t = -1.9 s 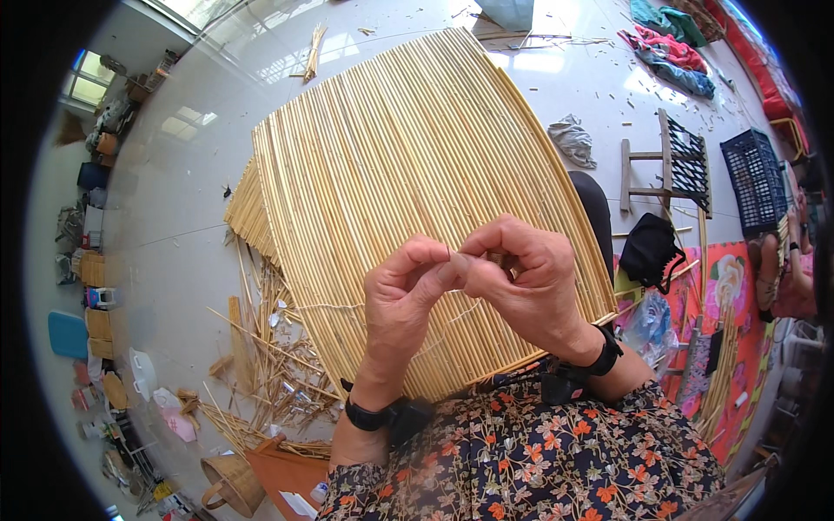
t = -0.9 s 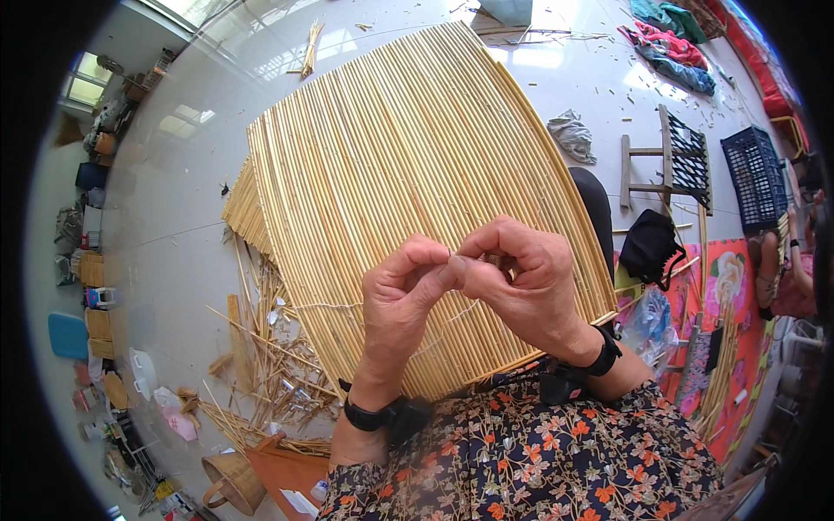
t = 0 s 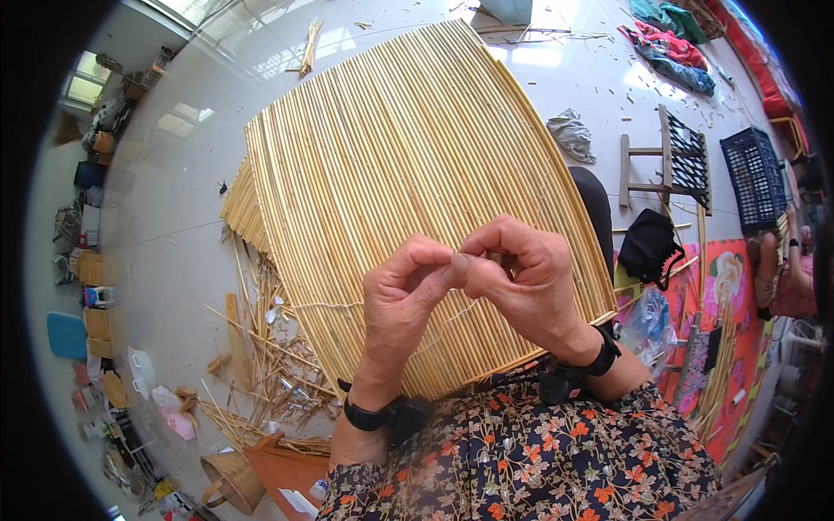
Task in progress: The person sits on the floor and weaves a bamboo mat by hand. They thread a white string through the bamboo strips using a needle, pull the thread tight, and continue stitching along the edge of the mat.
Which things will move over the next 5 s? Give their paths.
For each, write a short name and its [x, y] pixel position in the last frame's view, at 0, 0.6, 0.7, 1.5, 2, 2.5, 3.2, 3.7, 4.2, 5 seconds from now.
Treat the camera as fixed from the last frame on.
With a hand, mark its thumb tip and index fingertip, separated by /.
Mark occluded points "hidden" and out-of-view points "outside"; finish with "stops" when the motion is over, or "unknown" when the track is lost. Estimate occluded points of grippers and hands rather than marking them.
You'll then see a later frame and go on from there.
thin metal sewing needle: [455, 251] [454, 250] [455, 250] [455, 253] [455, 260] [452, 271] [452, 274] [453, 275] [456, 266] [458, 254]
long white thread: [459, 314] [461, 313] [461, 313] [462, 312] [455, 287] [453, 291] [456, 313] [456, 314] [461, 308] [480, 273]
left hand: [455, 272]/[459, 259] [455, 272]/[460, 256] [455, 271]/[460, 258] [458, 275]/[462, 259] [447, 269]/[450, 250] [444, 269]/[446, 259] [444, 275]/[445, 268] [448, 275]/[447, 267] [464, 283]/[466, 279] [448, 259]/[450, 262]
right hand: [455, 259]/[467, 257] [459, 255]/[465, 250] [459, 257]/[464, 249] [459, 260]/[463, 253] [463, 258]/[461, 262] [459, 268]/[455, 276] [458, 271]/[454, 283] [460, 272]/[456, 280] [464, 261]/[458, 263] outside/[581, 501]

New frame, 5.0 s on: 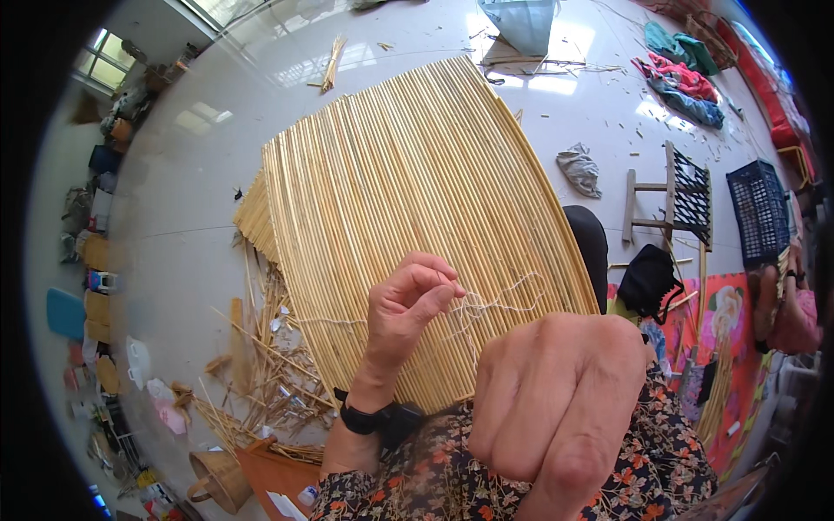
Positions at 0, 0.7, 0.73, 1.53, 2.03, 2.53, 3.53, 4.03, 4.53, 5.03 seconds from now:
thin metal sewing needle: [459, 285] [486, 314] [484, 316] [502, 309] [511, 317] [499, 298] [446, 251] [435, 235] [478, 242] [481, 241]
long white thread: [474, 307] [497, 361] [494, 363] [526, 310] [543, 310] [540, 300] [509, 322] [513, 319] [515, 323] [519, 324]
left hand: [449, 290]/[451, 292] [481, 323]/[480, 320] [481, 323]/[480, 321] [493, 312]/[493, 312] [504, 325]/[505, 322] [486, 306]/[488, 307] [457, 276]/[454, 248] [454, 257]/[457, 250] [481, 264]/[488, 249] [486, 264]/[489, 249]
right hand: [551, 520]/[540, 501] outside outside [610, 487]/[569, 490] [658, 447]/[608, 462] [635, 438]/[598, 441] [467, 273]/[467, 266] [473, 265]/[477, 262] [500, 254]/[504, 252] [500, 255]/[508, 252]

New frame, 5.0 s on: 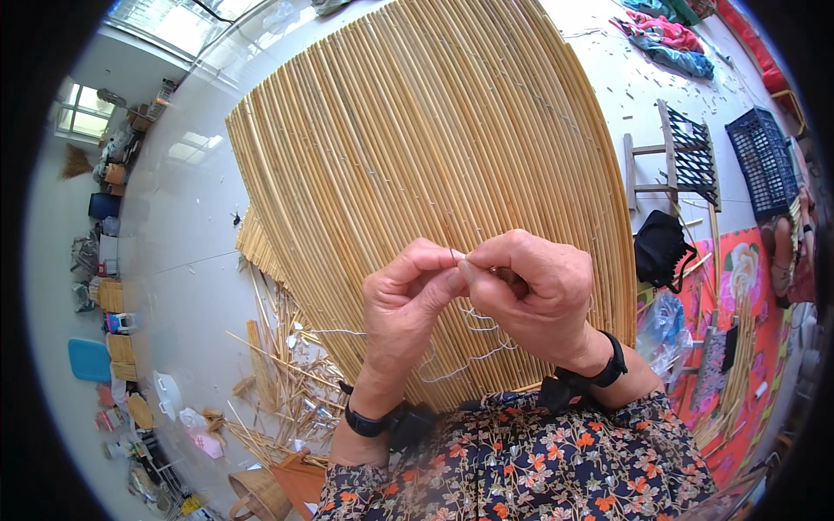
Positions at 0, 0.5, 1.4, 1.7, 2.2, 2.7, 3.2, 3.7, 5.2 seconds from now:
thin metal sewing needle: [452, 254] [454, 254] [454, 259] [429, 250] [443, 247] [435, 250] [417, 266] [413, 264] [451, 259]
long white thread: [499, 341] [499, 341] [500, 342] [506, 335] [523, 300] [509, 305] [492, 326] [491, 335] [500, 337]
left hand: [461, 277]/[462, 261] [461, 279]/[462, 264] [459, 282]/[458, 264] [442, 272]/[443, 256] [455, 265]/[453, 252] [445, 268]/[445, 253] [426, 282]/[417, 247] [429, 277]/[423, 272] [449, 276]/[453, 262]
right hand: [472, 269]/[479, 266] [471, 267]/[480, 268] [463, 266]/[472, 264] [464, 296]/[470, 294] [689, 413]/[559, 482] [661, 412]/[544, 467] [455, 272]/[457, 269] [443, 279]/[443, 274] [464, 265]/[477, 265]

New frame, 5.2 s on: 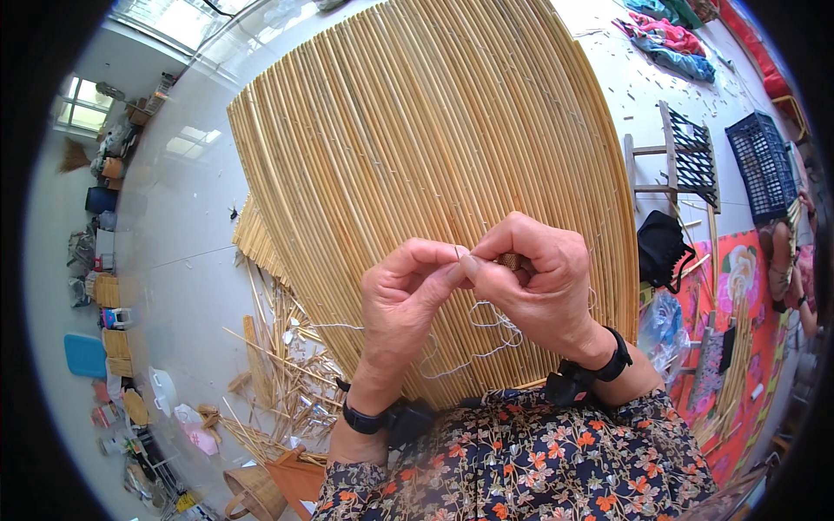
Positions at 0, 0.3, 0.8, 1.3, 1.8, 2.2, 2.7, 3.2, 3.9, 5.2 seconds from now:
thin metal sewing needle: [457, 253] [456, 252] [457, 254] [458, 255] [456, 256] [458, 256] [458, 257] [439, 249] [427, 262] [456, 248]
long white thread: [507, 332] [507, 331] [507, 331] [507, 331] [507, 329] [507, 329] [507, 330] [497, 310] [496, 321] [505, 328]
left hand: [455, 270]/[459, 256] [454, 271]/[457, 254] [455, 272]/[458, 254] [455, 274]/[457, 256] [453, 273]/[455, 255] [453, 273]/[456, 256] [454, 275]/[456, 257] [441, 261]/[444, 252] [436, 278]/[424, 233] [460, 268]/[466, 256]
right hand: [471, 259]/[484, 259] [470, 261]/[482, 264] [467, 262]/[481, 263] [465, 263]/[479, 264] [464, 263]/[478, 264] [462, 263]/[478, 265] [462, 264]/[479, 266] [572, 445]/[525, 446] [452, 272]/[456, 268] [474, 257]/[482, 251]

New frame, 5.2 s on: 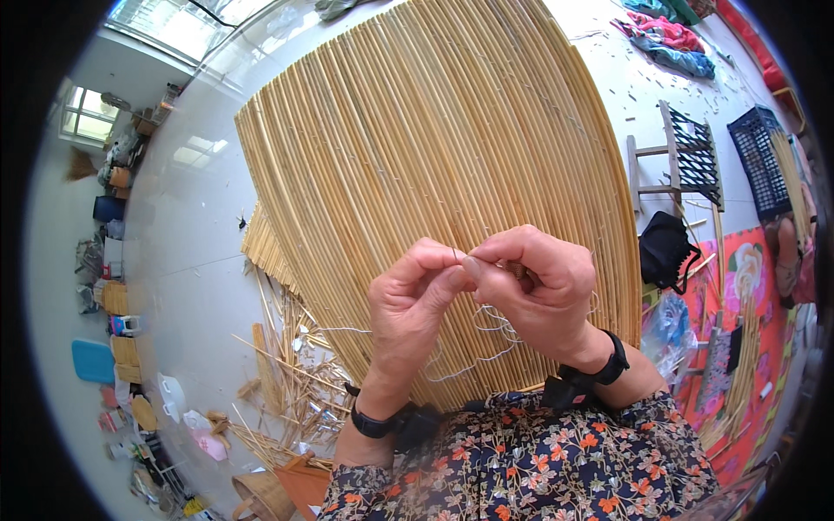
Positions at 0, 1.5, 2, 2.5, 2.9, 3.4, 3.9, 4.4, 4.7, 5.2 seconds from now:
thin metal sewing needle: [455, 255] [460, 259] [461, 259] [456, 258] [456, 257] [447, 273] [465, 250] [485, 222] [498, 204] [554, 134]
long white thread: [503, 332] [503, 335] [503, 335] [503, 331] [509, 330] [506, 331] [505, 332] [465, 340] [490, 350] [381, 332]
left hand: [459, 274]/[465, 263] [466, 280]/[467, 265] [468, 281]/[470, 267] [462, 280]/[465, 266] [445, 274]/[445, 249] [437, 273]/[439, 265] [437, 280]/[438, 255] [383, 249]/[403, 251] [424, 341]/[442, 348] [274, 411]/[284, 417]
right hand: [472, 263]/[479, 258] [471, 264]/[480, 262] [471, 264]/[480, 262] [461, 265]/[471, 258] [461, 261]/[456, 263] [451, 279]/[452, 280] [448, 288]/[450, 288] [495, 325]/[459, 288] [521, 192]/[500, 202] [552, 139]/[544, 162]

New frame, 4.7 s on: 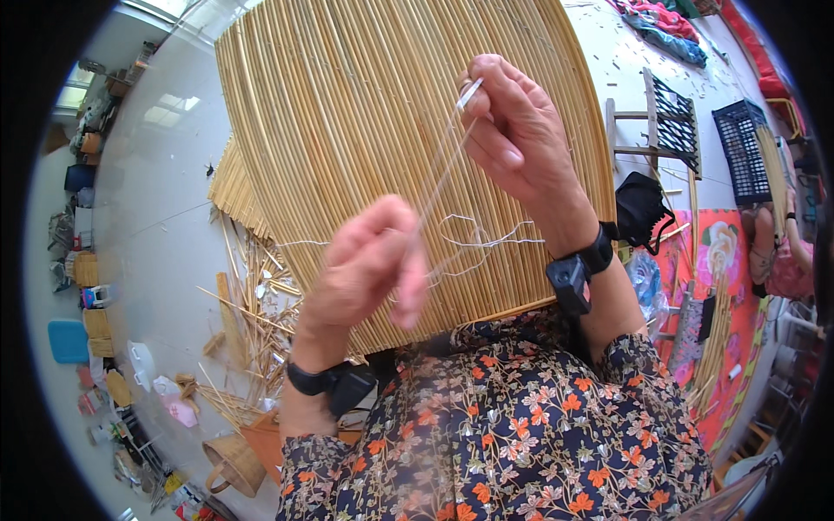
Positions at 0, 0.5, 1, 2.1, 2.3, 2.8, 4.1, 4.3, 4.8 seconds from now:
thin metal sewing needle: [474, 83] [531, 44] hidden hidden hidden hidden hidden hidden hidden
long white thread: [463, 236] [343, 220] [331, 237] [346, 190] [346, 199] [361, 216] [354, 205] [362, 209] [355, 196]
left hand: [390, 227]/[410, 239] [224, 330]/[235, 337] [260, 337]/[264, 339] [368, 231]/[367, 220] [296, 243]/[297, 237] [349, 235]/[347, 228] [344, 252]/[343, 247] [320, 252]/[320, 250] [264, 274]/[267, 271]
right hand: [498, 73]/[476, 81] [530, 51]/[520, 67] [489, 61]/[474, 62] [380, 220]/[362, 208] [403, 159]/[411, 169] [371, 249]/[349, 222] [374, 254]/[350, 230] [392, 181]/[392, 181] [439, 125]/[441, 132]

